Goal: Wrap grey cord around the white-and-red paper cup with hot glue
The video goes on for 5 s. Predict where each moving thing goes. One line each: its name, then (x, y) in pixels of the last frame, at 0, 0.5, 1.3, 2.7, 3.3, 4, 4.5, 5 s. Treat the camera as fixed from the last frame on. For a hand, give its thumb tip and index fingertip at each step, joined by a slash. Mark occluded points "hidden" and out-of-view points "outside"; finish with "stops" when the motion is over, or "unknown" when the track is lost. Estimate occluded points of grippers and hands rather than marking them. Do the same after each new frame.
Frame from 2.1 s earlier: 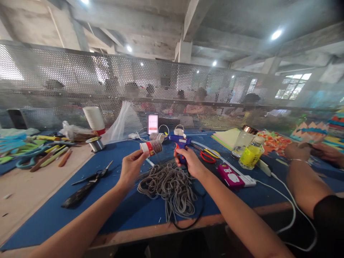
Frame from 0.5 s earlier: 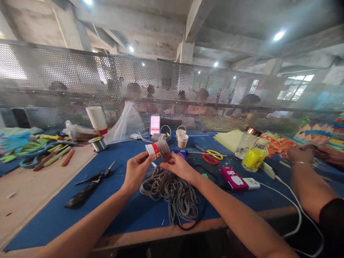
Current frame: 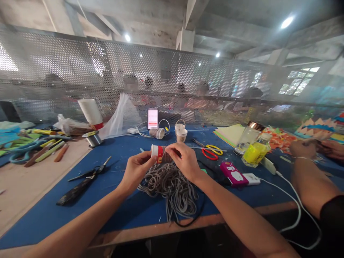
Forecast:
white-and-red paper cup: (161, 153) (163, 157) (162, 158) (162, 160) (163, 160) (163, 161) (164, 162) (162, 152)
left hand: (158, 157)/(161, 155) (160, 160)/(162, 158) (160, 160)/(162, 160) (160, 162)/(161, 163) (160, 163)/(163, 162) (160, 163)/(164, 162) (161, 164)/(164, 163) (156, 155)/(160, 155)
right hand: (169, 150)/(166, 151) (170, 149)/(168, 151) (171, 149)/(170, 153) (170, 152)/(169, 154) (169, 153)/(169, 155) (169, 153)/(169, 157) (169, 153)/(170, 157) (175, 142)/(169, 142)

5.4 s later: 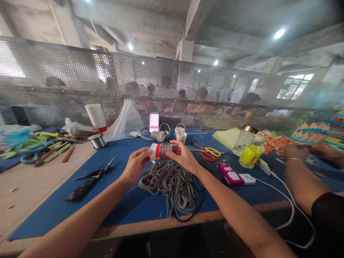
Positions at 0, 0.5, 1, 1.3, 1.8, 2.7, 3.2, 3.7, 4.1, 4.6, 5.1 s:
white-and-red paper cup: (161, 151) (161, 152) (160, 153) (160, 152) (157, 149) (158, 148) (156, 148) (161, 149) (162, 150) (155, 145) (152, 141)
blue hot glue gun: hidden hidden hidden (180, 151) (180, 151) (180, 150) (185, 133) (180, 135) (180, 137) (175, 140) (176, 138)
left hand: (153, 150)/(155, 151) (154, 151)/(157, 153) (155, 152)/(159, 153) (155, 152)/(158, 152) (151, 149)/(154, 149) (154, 148)/(156, 147) (150, 149)/(155, 148) (157, 153)/(162, 149) (157, 153)/(162, 149) (151, 148)/(154, 144) (150, 147)/(152, 141)
right hand: (167, 154)/(170, 142) (167, 158)/(169, 142) (170, 151)/(170, 148) (171, 152)/(171, 153) (192, 146)/(194, 149) (181, 151)/(186, 157) (186, 138)/(186, 138) (174, 146)/(177, 143) (174, 146)/(178, 145) (171, 151)/(174, 148) (176, 147)/(176, 146)

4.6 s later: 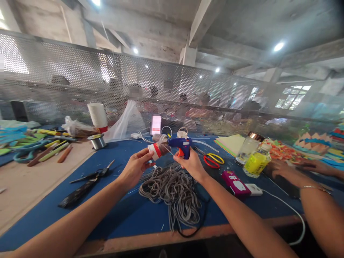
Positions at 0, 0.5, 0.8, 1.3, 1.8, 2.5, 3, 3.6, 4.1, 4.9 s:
blue hot glue gun: (181, 145) (183, 142) (179, 147) (175, 153) stops
right hand: (175, 156)/(178, 153) (181, 152)/(180, 151) (177, 156)/(174, 154) (173, 160)/(173, 160) (173, 161)/(176, 159) stops

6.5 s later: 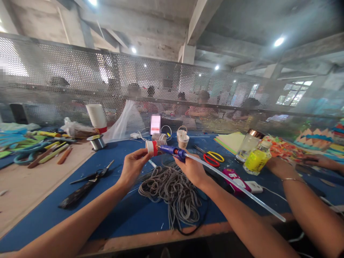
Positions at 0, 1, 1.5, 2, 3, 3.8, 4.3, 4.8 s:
white-and-red paper cup: (156, 148) (157, 150) (159, 152) (166, 160) (168, 165) stops
blue hot glue gun: (176, 152) (180, 146) (181, 146) (185, 145) (184, 145) (183, 145) (181, 147) (180, 147)
left hand: (155, 153)/(155, 150) (154, 154)/(154, 152) (157, 155)/(157, 154) (164, 163)/(165, 161) (166, 168)/(165, 166) stops
right hand: (176, 158)/(177, 155) (170, 158)/(172, 159) (170, 159)/(172, 158) (176, 152)/(176, 154) (177, 152)/(177, 153) (176, 153)/(176, 155) stops

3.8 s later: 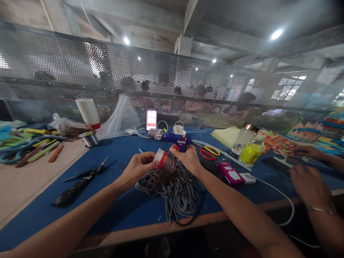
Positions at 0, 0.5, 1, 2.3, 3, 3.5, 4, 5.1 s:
white-and-red paper cup: (165, 161) (164, 161) (165, 161) (165, 162) (164, 161) (162, 153) (163, 152) (158, 149)
left hand: (161, 164)/(162, 160) (161, 164)/(163, 160) (161, 164)/(162, 162) (161, 164)/(162, 162) (161, 164)/(163, 162) (158, 158)/(159, 156) (157, 156)/(160, 154) (153, 150)/(156, 149)

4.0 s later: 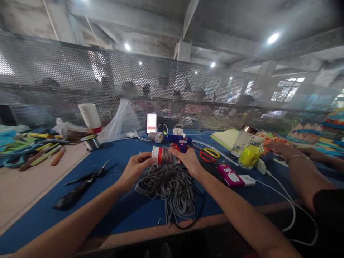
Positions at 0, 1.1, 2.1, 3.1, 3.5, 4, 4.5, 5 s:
white-and-red paper cup: (162, 155) (157, 152) (147, 144) (149, 146) stops
blue hot glue gun: (180, 141) (179, 142) (176, 145) (171, 150) stops
left hand: (157, 159)/(160, 157) (153, 152)/(156, 151) (144, 148)/(145, 145) (148, 150)/(149, 146) stops
right hand: (172, 149)/(171, 147) (171, 152)/(172, 153) (169, 154)/(170, 151) (166, 157)/(170, 162) stops

